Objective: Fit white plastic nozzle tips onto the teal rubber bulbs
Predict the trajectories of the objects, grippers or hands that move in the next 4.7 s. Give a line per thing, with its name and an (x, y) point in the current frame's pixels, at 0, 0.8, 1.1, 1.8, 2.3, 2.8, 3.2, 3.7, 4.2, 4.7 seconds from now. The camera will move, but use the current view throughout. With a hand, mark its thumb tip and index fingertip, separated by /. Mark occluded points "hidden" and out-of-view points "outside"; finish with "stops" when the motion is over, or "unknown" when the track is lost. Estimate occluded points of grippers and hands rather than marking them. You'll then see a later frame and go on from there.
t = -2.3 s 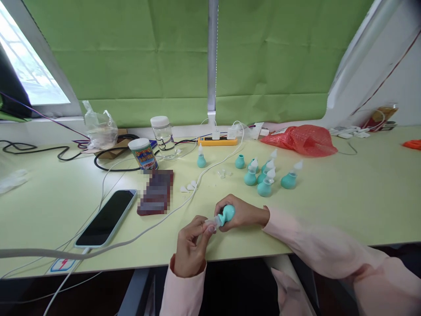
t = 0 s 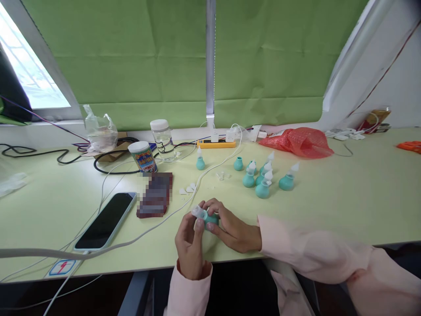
teal rubber bulb: (211, 220) (187, 236) (190, 235) (200, 240) (199, 239) (200, 239) (193, 199) (190, 176) stops
clear plastic connector: (199, 213) (193, 217) (196, 217) (212, 227) (210, 226) (210, 226) (201, 181) (188, 166) stops
white nozzle tip: (182, 191) (187, 192) (197, 186) (219, 220) (216, 220) (215, 220) (204, 171) (195, 165) (188, 161) (188, 161)
clear plastic connector: (220, 176) (220, 176) (220, 176) (220, 176) (220, 176) (220, 176) (218, 178) (214, 181) (211, 183) (203, 220)
left hand: (201, 219)/(201, 211) (199, 221)/(191, 212) (200, 221)/(193, 211) (217, 233)/(214, 222) (216, 230)/(213, 220) (216, 231)/(213, 221) (197, 227)/(184, 205) (200, 225)/(204, 217) (204, 225)/(208, 218) (206, 226)/(205, 217)
right hand: (210, 228)/(208, 222) (191, 193)/(189, 191) (199, 192)/(193, 188) (227, 231)/(221, 225) (223, 231)/(215, 224) (220, 226)/(217, 224) (199, 170)/(207, 179) (184, 158)/(196, 163) (217, 189)/(210, 187) (207, 222)/(203, 222)

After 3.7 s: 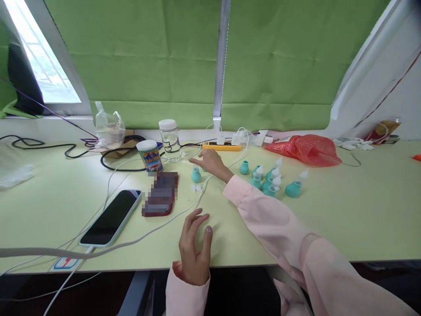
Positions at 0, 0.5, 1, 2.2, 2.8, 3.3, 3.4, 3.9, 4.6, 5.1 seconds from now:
white nozzle tip: (204, 166) (196, 162) stops
teal rubber bulb: (244, 168) (244, 168) (244, 168) (244, 168) (244, 168) (244, 168) (244, 168) (244, 168) (244, 168) (232, 184)
clear plastic connector: (220, 184) (217, 185) (210, 222) (208, 216) (208, 216) (210, 215) (210, 218) (207, 221) (206, 219) (207, 217)
left hand: (207, 228)/(211, 219) (211, 228)/(214, 221) (212, 228)/(211, 219) (207, 229)/(206, 219) (209, 227)/(210, 215) (214, 231)/(217, 215) (211, 230)/(213, 216) (210, 226)/(214, 219) (212, 224)/(199, 206) (213, 223)/(203, 208)
right hand: (191, 159)/(202, 164) (222, 192)/(215, 189) (214, 224)/(209, 224) (215, 212)/(212, 215) (214, 216)/(212, 218) (215, 220)/(218, 219) (215, 219)/(216, 220) (214, 233)/(218, 227) (229, 178)/(225, 175) (239, 173)/(235, 169)

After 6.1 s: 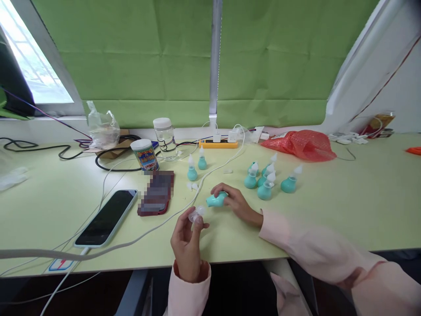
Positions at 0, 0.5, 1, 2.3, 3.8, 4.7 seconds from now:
teal rubber bulb: (216, 200) (223, 208) (225, 217) (216, 227) (199, 242) (194, 237)
clear plastic connector: (197, 215) (208, 221) (208, 226) (191, 222) (212, 230) (204, 222)
white nozzle tip: (195, 186) (195, 186) (195, 186) (195, 186) (218, 223) (208, 211)
left hand: (200, 217)/(195, 210) (214, 224)/(206, 214) (215, 226)/(212, 219) (200, 224)/(197, 216) (215, 237)/(217, 225) (207, 229)/(206, 215)
right hand: (225, 202)/(216, 199) (226, 205)/(218, 205) (221, 224)/(217, 218) (220, 258)/(201, 231) (223, 230)/(227, 229) (208, 214)/(216, 223)

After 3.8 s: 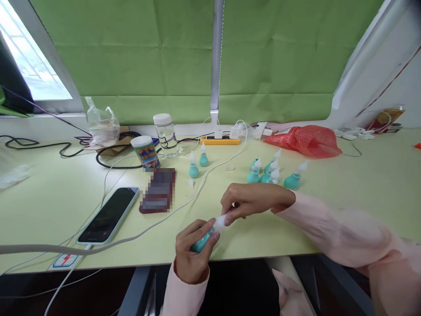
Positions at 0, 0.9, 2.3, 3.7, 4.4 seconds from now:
teal rubber bulb: (202, 241) (197, 236) (215, 158) stops
clear plastic connector: (214, 227) (207, 220) hidden (215, 149) (215, 149)
white nozzle tip: (221, 221) (211, 209) hidden (215, 144) (215, 144)
left hand: (218, 235)/(219, 223) (210, 226)/(209, 213) (206, 224)/(211, 216) (209, 224)/(215, 218) (205, 220)/(203, 216)
right hand: (227, 228)/(230, 227) (211, 212)/(219, 221) (215, 144)/(216, 149) (187, 200)/(184, 195) (203, 215)/(204, 218)

